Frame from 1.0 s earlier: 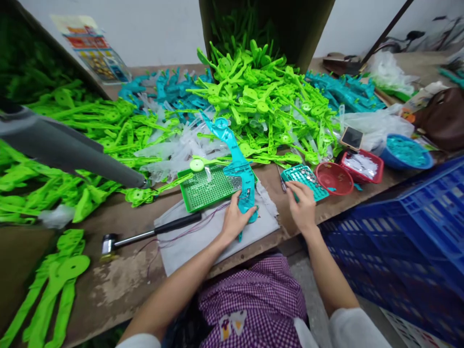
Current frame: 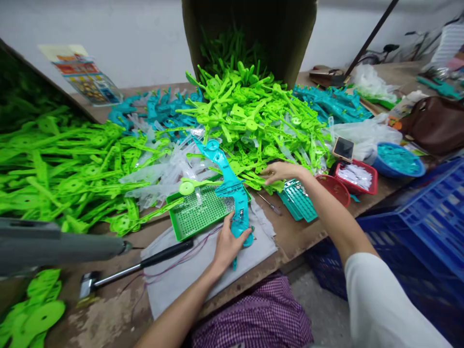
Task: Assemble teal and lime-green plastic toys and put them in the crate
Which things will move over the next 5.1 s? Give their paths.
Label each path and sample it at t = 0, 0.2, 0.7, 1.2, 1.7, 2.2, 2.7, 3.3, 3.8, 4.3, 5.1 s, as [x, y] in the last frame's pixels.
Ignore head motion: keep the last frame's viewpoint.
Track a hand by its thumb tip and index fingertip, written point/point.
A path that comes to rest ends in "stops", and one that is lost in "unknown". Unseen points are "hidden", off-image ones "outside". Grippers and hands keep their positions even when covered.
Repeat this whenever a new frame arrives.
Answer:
teal plastic toy bow shell: [231, 185] [230, 183] [230, 185] [228, 186] [235, 186] [262, 239] [216, 262] [219, 258] stops
left hand: [248, 227]/[234, 212] [248, 228]/[235, 211] [249, 230]/[236, 211] [248, 229]/[237, 212] [252, 242]/[242, 226] [265, 325]/[267, 296] [244, 263]/[248, 263] [253, 283]/[255, 277] [251, 269]/[251, 272] [251, 268]/[252, 267] [252, 270]/[256, 260]

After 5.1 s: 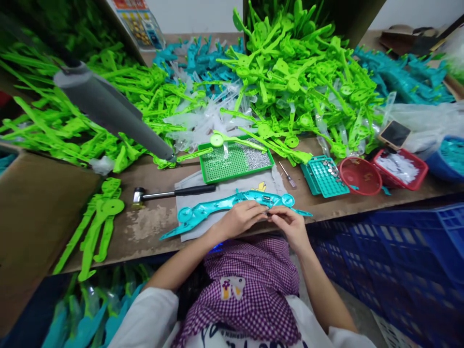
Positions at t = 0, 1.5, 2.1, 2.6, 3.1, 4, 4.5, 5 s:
teal plastic toy bow shell: [238, 200] [235, 219] [234, 211] [224, 209] [224, 209] [224, 209] [224, 209] [221, 200]
left hand: [264, 218]/[269, 212] [255, 204]/[255, 205] [252, 198]/[250, 199] [253, 203]/[250, 203] [244, 190]/[245, 185] [234, 183]/[236, 185] [258, 209]/[258, 218] [259, 217]/[262, 214]
right hand: [272, 217]/[271, 214] [248, 218]/[248, 196] [265, 209]/[264, 199] [252, 205]/[258, 200] [237, 180]/[247, 178] unknown

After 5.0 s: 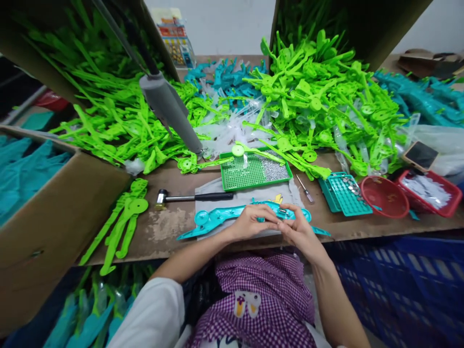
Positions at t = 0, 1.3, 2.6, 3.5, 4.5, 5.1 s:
left hand: [280, 230]/[282, 227] [249, 212]/[252, 213] [248, 213]/[250, 201] [252, 216]/[253, 215] [235, 198]/[235, 202] [168, 203]/[168, 205]
right hand: [278, 225]/[279, 212] [272, 218]/[272, 222] [266, 217]/[267, 221] [260, 215]/[260, 216] [261, 215]/[261, 216] [280, 232]/[284, 220]

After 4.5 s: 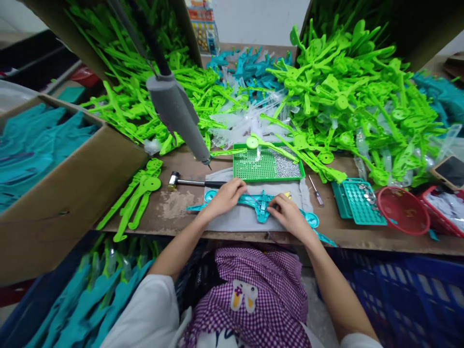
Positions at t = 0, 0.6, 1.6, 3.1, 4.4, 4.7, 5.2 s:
teal plastic toy bow shell: [262, 205] [262, 204] [255, 196] [266, 202] [258, 203] [258, 203] [254, 201]
left hand: [244, 188]/[244, 192] [181, 184]/[180, 185] unknown
right hand: [269, 208]/[268, 210] [285, 228]/[291, 217] [302, 191]/[299, 188] [275, 211]/[274, 197] [246, 227]/[239, 221] [254, 231]/[249, 223] [250, 217]/[246, 210]

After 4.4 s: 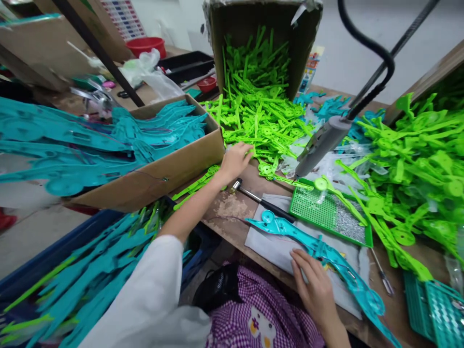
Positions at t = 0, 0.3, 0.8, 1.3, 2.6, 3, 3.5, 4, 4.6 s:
teal plastic toy bow shell: [318, 249] [318, 249] [317, 246] [321, 261] stops
lime-green plastic toy arm: hidden hidden hidden [254, 169] [290, 227] [261, 217] [256, 211] [253, 221] [252, 220]
left hand: [250, 154]/[252, 147] [263, 136]/[264, 131] [260, 166]/[261, 161] [256, 165]/[252, 157] [259, 198]/[261, 194] [246, 232]/[247, 228] [241, 254]/[239, 257] [246, 250]/[250, 246] [248, 255]/[254, 250]
right hand: [297, 268]/[291, 256] [302, 276]/[299, 264] [308, 261]/[304, 250] [317, 210]/[311, 203] [313, 261]/[312, 255] [275, 237]/[274, 232] [267, 232]/[263, 216] [266, 243]/[260, 226] [259, 262]/[256, 234]

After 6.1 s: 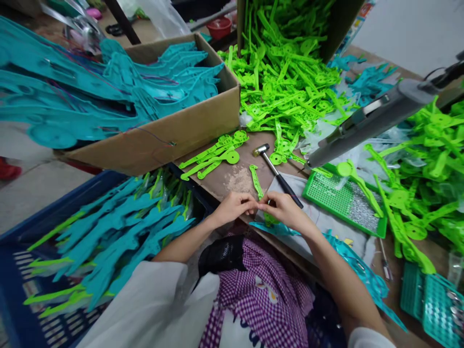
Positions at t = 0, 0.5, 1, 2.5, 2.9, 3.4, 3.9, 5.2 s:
lime-green plastic toy arm: [260, 190] [264, 202] stops
left hand: [258, 205]/[258, 209] [256, 177]/[264, 177] [256, 182]/[259, 180] stops
right hand: [259, 207]/[260, 210] [258, 180]/[261, 184] [256, 181]/[262, 181] [256, 183]/[256, 183] [254, 193]/[255, 190] [266, 199]/[266, 201] [262, 200]/[268, 204] [260, 202]/[269, 204]

